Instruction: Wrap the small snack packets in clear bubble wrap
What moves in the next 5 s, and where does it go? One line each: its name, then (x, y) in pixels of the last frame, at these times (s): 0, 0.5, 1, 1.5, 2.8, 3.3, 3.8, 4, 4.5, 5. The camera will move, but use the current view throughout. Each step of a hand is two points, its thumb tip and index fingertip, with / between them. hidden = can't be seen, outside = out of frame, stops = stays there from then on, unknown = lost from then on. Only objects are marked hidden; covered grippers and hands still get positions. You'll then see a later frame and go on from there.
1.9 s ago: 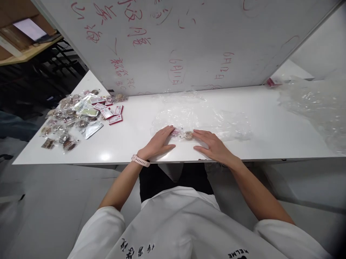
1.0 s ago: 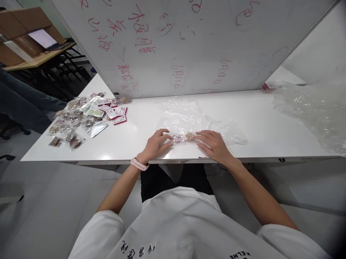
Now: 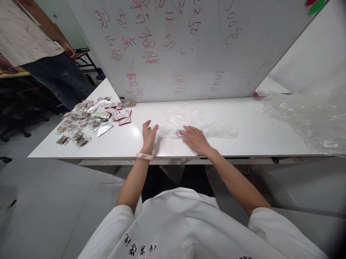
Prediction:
clear snack packet with round sweets: (183, 134) (182, 133) (190, 134) (188, 133) (184, 142) (189, 139) (192, 142) (190, 135) (190, 136) (193, 126)
small clear wrap sheet: (190, 124) (190, 123) (196, 125) (190, 121) (187, 132) (197, 129) (193, 128) (192, 127) (193, 128) (193, 125)
left hand: (156, 126)/(153, 123) (164, 128)/(166, 127) (193, 140)/(191, 129) (192, 141)/(192, 133) (187, 148)/(188, 139) (189, 140)/(184, 142) (197, 143)/(186, 147) (196, 134)/(185, 138) (185, 138)/(186, 134) (189, 125)/(189, 125)
right hand: (184, 136)/(181, 130) (185, 139)/(180, 131) (205, 142)/(199, 138) (191, 136)/(186, 130) (173, 116)/(174, 116) (209, 128)/(209, 128) (195, 145)/(193, 140) (194, 136)/(194, 136) (195, 141)/(194, 135) (197, 124)/(197, 127)

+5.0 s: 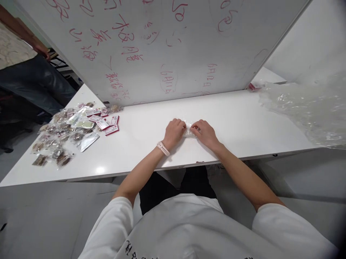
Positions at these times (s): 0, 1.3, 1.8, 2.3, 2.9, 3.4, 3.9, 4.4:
clear snack packet with round sweets: (188, 130) (259, 81) (257, 83) stops
small clear wrap sheet: (188, 129) (259, 81) (257, 83) stops
heap of clear wrap: (308, 108) (308, 108) (308, 108) (309, 106) (272, 120) (198, 115) (224, 105) (224, 105)
clear wrap sheet: hidden hidden hidden hidden hidden (160, 87) (167, 115) (153, 134)
left hand: (184, 129)/(184, 128) (177, 109)/(177, 110) (178, 110)/(178, 111) (178, 111)/(178, 111) (177, 113)/(178, 112) (166, 107)/(165, 108) (163, 129)/(162, 131) (144, 134)/(137, 126)
right hand: (192, 127)/(192, 129) (257, 79)/(250, 82) (250, 81)/(254, 80) (312, 107)/(336, 106) (270, 125)/(280, 124) (214, 114)/(212, 107) (224, 113)/(220, 104) (173, 158)/(171, 155)

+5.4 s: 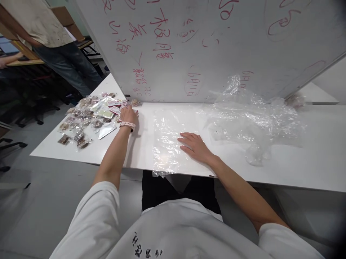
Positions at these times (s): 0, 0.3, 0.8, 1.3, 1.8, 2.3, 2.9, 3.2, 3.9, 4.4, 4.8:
clear wrap sheet: (172, 140) (172, 140) (172, 140) (174, 135) (177, 127) (175, 128) (176, 130) (175, 130) (173, 130) (172, 128) (171, 134)
red and white snack packet: (136, 114) (138, 111) (186, 141) (183, 141) (183, 139) (185, 139) (185, 142) (184, 144) (182, 142) (182, 134) (182, 141)
left hand: (136, 113)/(132, 110) (140, 115)/(137, 107) (188, 151)/(191, 140) (172, 157)/(172, 161) (169, 128)/(172, 131) (184, 145)/(184, 137) (184, 148)/(181, 141) (183, 150)/(177, 143) (183, 144)/(174, 144) (176, 131)/(177, 130) (181, 146)/(179, 139)
right hand: (181, 146)/(177, 141) (185, 141)/(180, 137) (201, 129)/(196, 126) (188, 142)/(182, 137) (194, 133)/(193, 125) (192, 133)/(191, 128) (184, 148)/(186, 140) (184, 149)/(187, 142) (186, 143)/(186, 141) (182, 127)/(182, 131) (182, 134)/(187, 139)

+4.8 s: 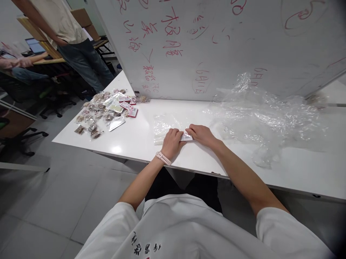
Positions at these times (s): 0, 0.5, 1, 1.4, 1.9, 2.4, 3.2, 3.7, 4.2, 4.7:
clear wrap sheet: (176, 129) (178, 142) (180, 138) (175, 138) (179, 135) (181, 133) (189, 138) (188, 148) (186, 151) (186, 149)
red and white snack packet: (187, 137) (187, 156) (186, 145) (183, 145) (182, 141) (183, 143) (190, 147) (186, 159) (187, 153) (185, 153)
left hand: (185, 142)/(184, 135) (184, 159)/(186, 155) (183, 140)/(183, 138) (162, 156)/(163, 151) (172, 136)/(168, 136) (178, 132)/(169, 122) (194, 151)/(193, 134) (183, 167)/(190, 155) (182, 148)/(180, 145) (184, 153)/(182, 149)
right hand: (187, 130)/(191, 135) (190, 157)/(191, 156) (192, 142)/(190, 139) (186, 150)/(184, 144) (187, 147)/(183, 143) (189, 148)/(183, 144) (193, 151)/(191, 141) (194, 162)/(188, 154) (193, 146)/(191, 148) (191, 148)/(192, 143)

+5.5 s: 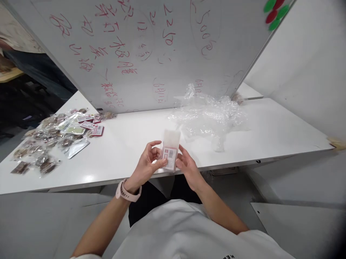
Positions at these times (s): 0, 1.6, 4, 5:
clear wrap sheet: (171, 150) (245, 97) (235, 97) (235, 97)
red and white snack packet: (169, 158) (245, 97) (235, 97) (235, 97)
large clear wrap sheet: hidden hidden (114, 207) (118, 172)
left hand: (169, 160)/(162, 144) (155, 155)/(158, 151) outside (58, 124)/(74, 141)
right hand: (175, 158)/(174, 144) (245, 89)/(247, 86) (175, 127)/(174, 129) (171, 142)/(174, 145)

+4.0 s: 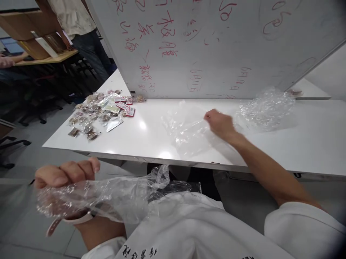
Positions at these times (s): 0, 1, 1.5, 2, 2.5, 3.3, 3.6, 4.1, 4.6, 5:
large clear wrap sheet: (154, 176) (168, 146) (199, 132) (187, 138) (188, 137) (188, 137) (188, 137) (188, 137) (188, 137) (190, 133)
purple snack pouch: hidden hidden (120, 104) (120, 104) (121, 102) (137, 105) (143, 110) (184, 132) (187, 136) (187, 137)
purple snack pouch: hidden hidden (140, 109) (140, 109) (140, 109) (140, 109) (146, 111) (185, 135) (188, 140) (187, 141)
left hand: (37, 197)/(58, 183) (117, 93)/(124, 112) (182, 120)/(180, 107) (163, 112)/(164, 110) (136, 104)/(125, 96) (133, 100)/(131, 104) (140, 108)/(138, 108) (188, 127)/(182, 126) (185, 167)/(190, 164) (179, 158)/(184, 158)
right hand: (208, 116)/(206, 119) (217, 128)/(214, 133) (215, 90)/(212, 90) (184, 124)/(181, 119) (184, 124)/(181, 120) (184, 124)/(181, 120) (183, 124)/(181, 120) (190, 117)/(184, 116) (188, 121)/(186, 122) (185, 134)/(183, 135)

